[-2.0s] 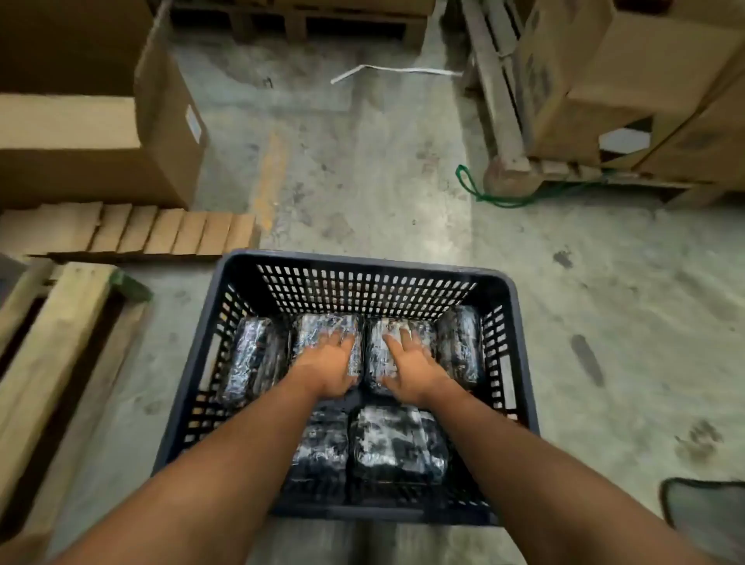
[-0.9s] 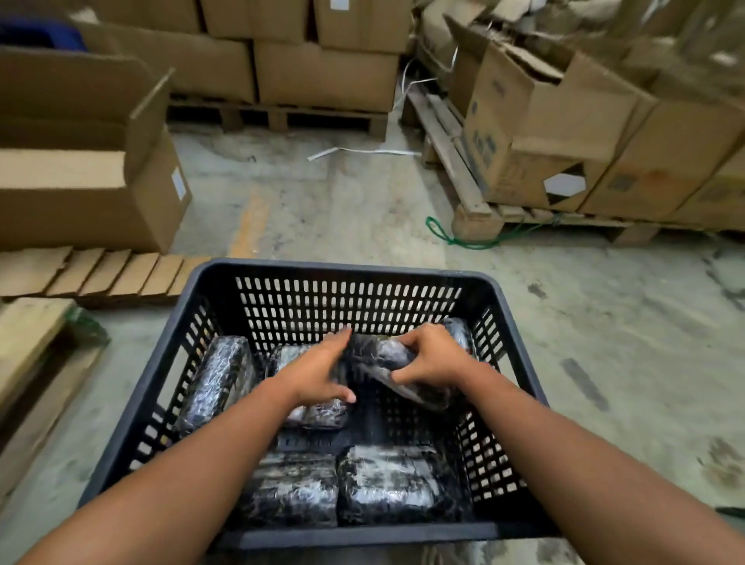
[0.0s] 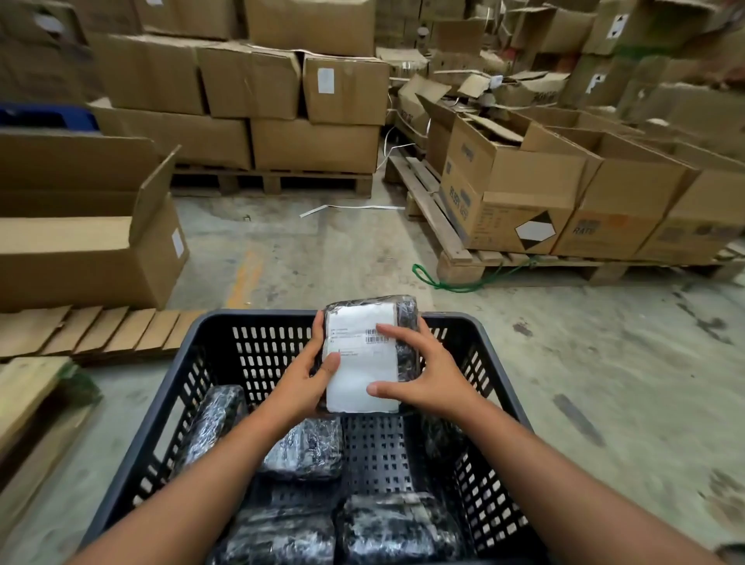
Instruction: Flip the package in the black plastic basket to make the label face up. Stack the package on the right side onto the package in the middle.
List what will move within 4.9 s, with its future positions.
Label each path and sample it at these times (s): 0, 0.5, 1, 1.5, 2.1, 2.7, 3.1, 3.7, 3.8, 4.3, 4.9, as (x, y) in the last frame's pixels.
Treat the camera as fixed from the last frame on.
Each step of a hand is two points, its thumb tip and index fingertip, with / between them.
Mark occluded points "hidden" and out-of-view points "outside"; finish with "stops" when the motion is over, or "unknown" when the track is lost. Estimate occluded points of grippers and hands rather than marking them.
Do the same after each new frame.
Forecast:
black plastic-wrapped package with white label: (370, 354) (384, 412) (379, 415) (374, 406) (376, 417) (384, 446) stops
black plastic-wrapped package with white label: (440, 437) (440, 437) (440, 437) (440, 437) (434, 395) (428, 407) (433, 399) (393, 362) (386, 354) (383, 395) (379, 404)
left hand: (343, 356)/(321, 312) (385, 445)/(361, 363) (381, 466)/(362, 385) (376, 463)/(368, 388) (376, 464)/(372, 401) (378, 464)/(373, 400) (412, 436)/(399, 368) (393, 374)/(370, 296) (370, 358)/(347, 288) (376, 428)/(333, 347) (386, 455)/(363, 377)
right hand: (368, 390)/(375, 328) (391, 458)/(395, 358) (390, 470)/(394, 380) (393, 463)/(409, 403) (403, 390)/(403, 374) (420, 397)/(435, 363) (430, 395)/(433, 368) (425, 298)/(423, 302) (424, 306)/(424, 297) (396, 419)/(396, 357) (400, 450)/(406, 379)

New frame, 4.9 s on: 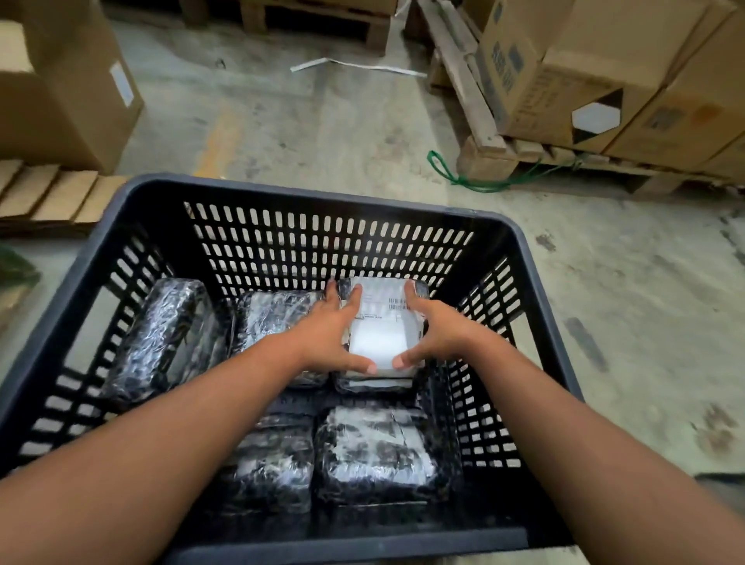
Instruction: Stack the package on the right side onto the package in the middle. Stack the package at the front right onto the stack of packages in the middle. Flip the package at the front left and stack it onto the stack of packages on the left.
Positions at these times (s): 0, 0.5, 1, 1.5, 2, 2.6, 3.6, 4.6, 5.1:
black plastic-wrapped package with white label: (382, 327) (384, 330) (385, 369) stops
black plastic-wrapped package with white label: (382, 454) (382, 454) (389, 463) (392, 426) (383, 351) (416, 287) (390, 309) stops
black plastic-wrapped package with white label: (277, 330) (277, 330) (277, 330) (277, 330) (277, 330) (277, 330) (277, 330) (270, 339) (257, 332)
black plastic-wrapped package with white label: (163, 341) (163, 341) (163, 341) (163, 341) (163, 341) (163, 341) (163, 341) (166, 374) (160, 373)
left hand: (379, 372)/(359, 282) (378, 375)/(358, 283) (358, 476)/(381, 427) (350, 494)/(389, 398) (339, 345)/(392, 288) (391, 355)/(359, 196) (362, 365)/(357, 256) (181, 389)/(216, 299) (171, 386)/(203, 304)
right hand: (396, 368)/(410, 288) (395, 370)/(410, 284) (439, 465)/(411, 424) (434, 428)/(409, 399) (430, 364)/(422, 327) (450, 304)/(444, 255) (398, 338)/(427, 263) (275, 390)/(257, 322) (282, 357)/(221, 348)

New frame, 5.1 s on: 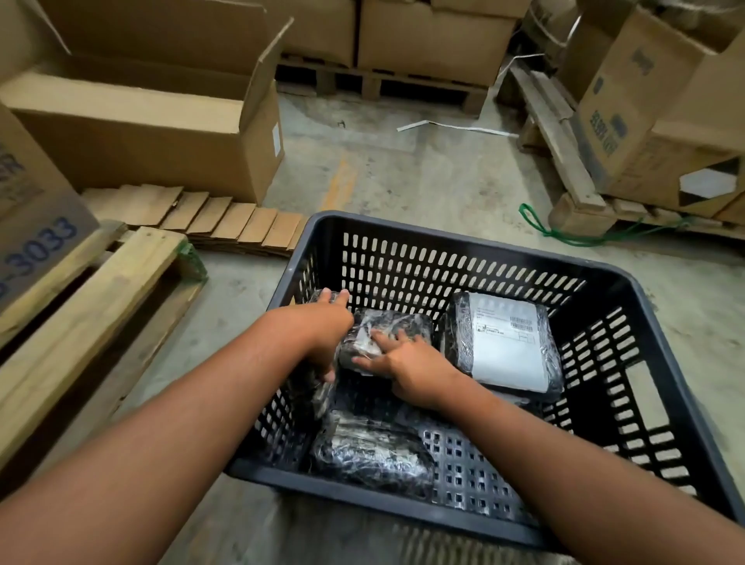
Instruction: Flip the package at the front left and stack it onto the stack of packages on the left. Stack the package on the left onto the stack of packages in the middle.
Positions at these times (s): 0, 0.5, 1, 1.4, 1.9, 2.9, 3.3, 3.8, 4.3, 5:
black plastic-wrapped package with white label: (387, 344) (402, 331) (407, 338) (404, 351) (400, 342) (414, 353) (428, 379) stops
black plastic-wrapped package with white label: (317, 363) (319, 362) (320, 341) (320, 341) (320, 341) (320, 341) (320, 341) (322, 344) (378, 333) (408, 298)
left hand: (323, 376)/(345, 315) (344, 352)/(361, 308) (378, 316)/(395, 286) (375, 322)/(380, 306) (360, 367)/(365, 326) (372, 351)/(384, 311) (338, 289)/(349, 254) (310, 293)/(315, 241) (346, 266)/(356, 214) (393, 298)/(409, 224)
right hand: (399, 370)/(351, 354) (404, 341)/(383, 301) (415, 328)/(394, 286) (410, 336)/(396, 299) (408, 387)/(414, 306) (407, 376)/(395, 344) (366, 338)/(357, 303) (287, 384)/(315, 315) (413, 293)/(395, 272) (427, 302)/(435, 229)

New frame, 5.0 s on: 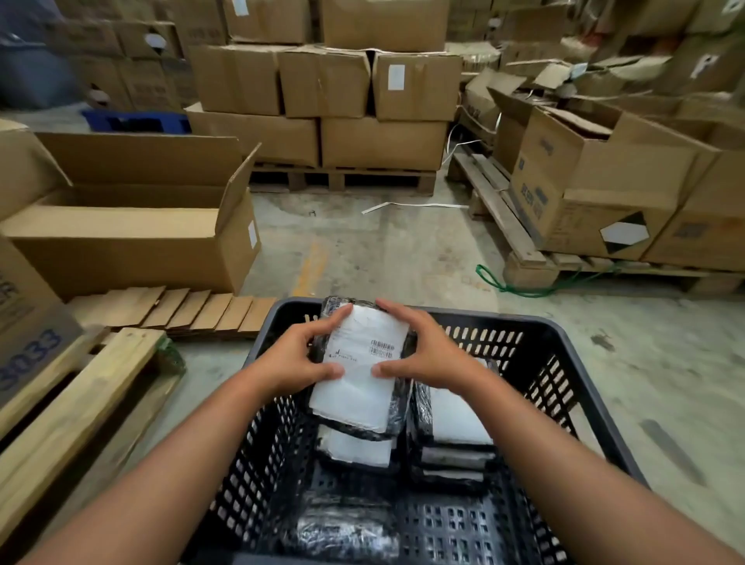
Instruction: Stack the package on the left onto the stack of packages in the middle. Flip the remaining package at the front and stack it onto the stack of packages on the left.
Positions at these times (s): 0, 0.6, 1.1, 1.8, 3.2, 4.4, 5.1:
black plastic-wrapped package with white label: (361, 368) (361, 404) (363, 408) (362, 411) hidden (362, 453) (362, 453)
black plastic-wrapped package with white label: (345, 529) (345, 529) (345, 529) (345, 529) (339, 434) (362, 393) (366, 390)
left hand: (345, 371)/(352, 304) (346, 409)/(345, 344) (344, 416)/(343, 359) (347, 428)/(345, 367) (300, 423)/(346, 375) (330, 447)/(332, 347) (344, 431)/(348, 345)
right hand: (374, 371)/(376, 305) (375, 404)/(376, 345) (398, 407)/(387, 363) (374, 418)/(372, 366) (390, 411)/(380, 383) (378, 394)/(375, 350) (370, 427)/(395, 350)

